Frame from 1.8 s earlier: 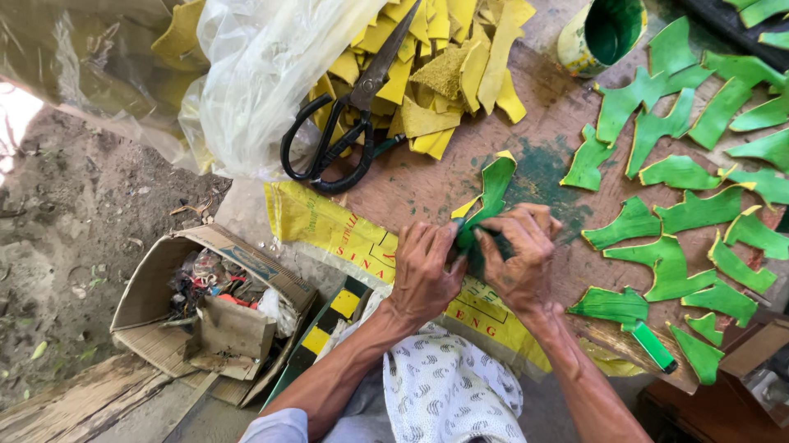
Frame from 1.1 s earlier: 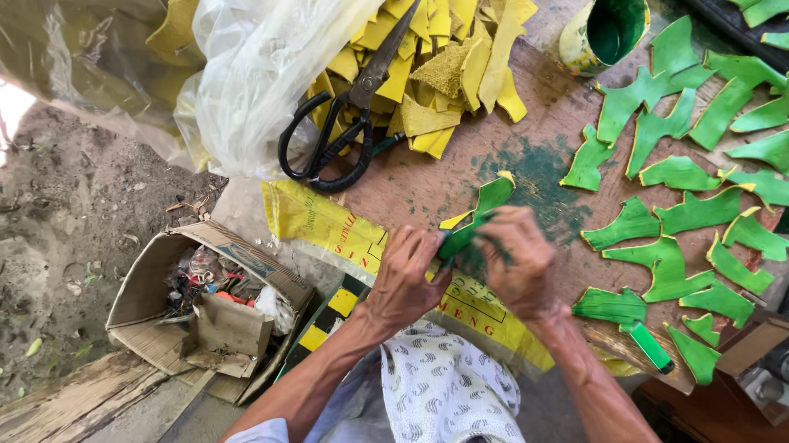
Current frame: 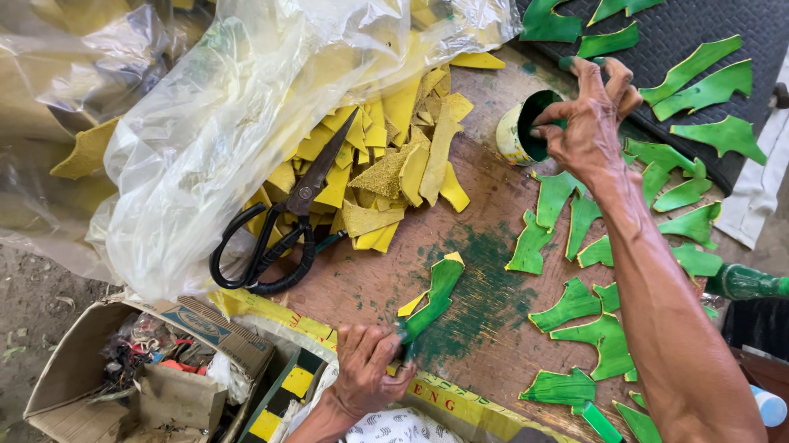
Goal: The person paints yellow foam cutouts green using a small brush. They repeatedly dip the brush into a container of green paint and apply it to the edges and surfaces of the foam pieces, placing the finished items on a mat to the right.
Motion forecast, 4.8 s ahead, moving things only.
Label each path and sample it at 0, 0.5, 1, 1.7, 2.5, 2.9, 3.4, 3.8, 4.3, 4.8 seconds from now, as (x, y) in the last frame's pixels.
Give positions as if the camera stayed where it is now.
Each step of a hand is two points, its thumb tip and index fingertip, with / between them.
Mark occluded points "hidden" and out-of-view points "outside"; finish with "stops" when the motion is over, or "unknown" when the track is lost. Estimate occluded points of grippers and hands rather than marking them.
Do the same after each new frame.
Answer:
small green paint dauber: (534, 132) (537, 125) (560, 110) (454, 303) (456, 272) (450, 284) (452, 257) (453, 292) (455, 291) (468, 267)
right hand: (539, 139)/(538, 124) (543, 134)/(545, 123) (565, 121)/(574, 116) (451, 306)/(456, 295) (449, 280)/(460, 273) (446, 288)/(452, 280) (449, 259)/(460, 254) (455, 289)/(459, 285) (454, 291)/(462, 284) (467, 264)/(476, 263)

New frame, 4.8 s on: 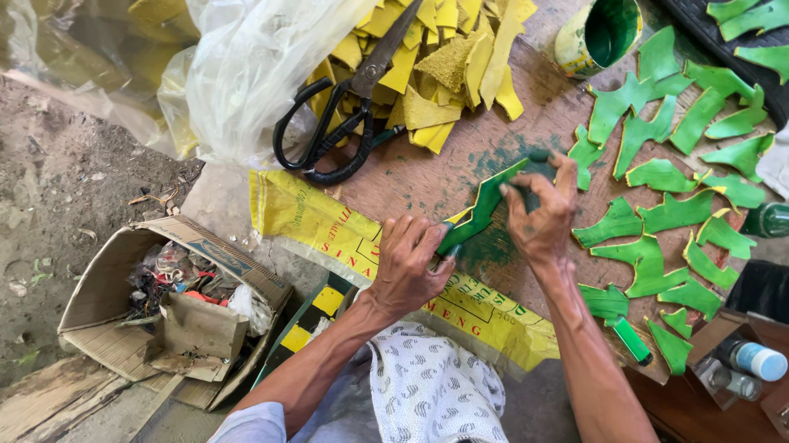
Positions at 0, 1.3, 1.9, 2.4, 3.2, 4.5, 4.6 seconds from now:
green-painted yellow foam cutout: (485, 204) (484, 202) (478, 207) (490, 189) stops
small green paint dauber: (507, 186) (532, 150) (486, 186) (489, 221) (495, 205) (464, 219) (486, 200)
left hand: (451, 256)/(447, 227) (452, 254)/(446, 224) (451, 253)/(446, 225) (437, 237)/(438, 210) stops
right hand: (506, 183)/(516, 180) (533, 146)/(546, 151) (485, 186)/(496, 185) (488, 224)/(500, 217) (493, 206)/(504, 203) (472, 215)/(483, 210) (478, 207)/(491, 203)

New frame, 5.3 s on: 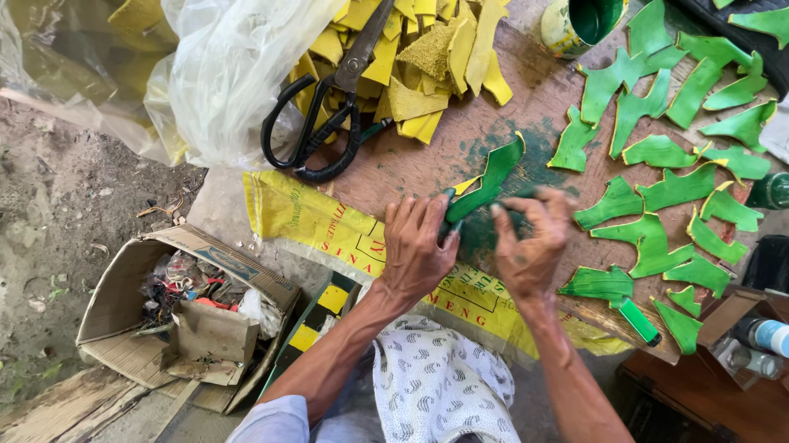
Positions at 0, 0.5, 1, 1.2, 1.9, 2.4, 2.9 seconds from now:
green-painted yellow foam cutout: (489, 181) (494, 187) (487, 202) (472, 214) (530, 198) outside outside
small green paint dauber: (498, 206) (479, 204) (485, 212) (480, 193) (590, 203) (653, 158) (644, 149)
left hand: (453, 234)/(444, 194) (456, 236)/(444, 200) (450, 260)/(446, 221) (447, 263)/(446, 228) (485, 228)/(508, 196) outside outside
right hand: (493, 206)/(507, 203) (504, 187)/(511, 189) (483, 213)/(497, 209) (483, 187)/(493, 188) (589, 208)/(608, 205) (649, 163)/(672, 159) (640, 154)/(664, 148)

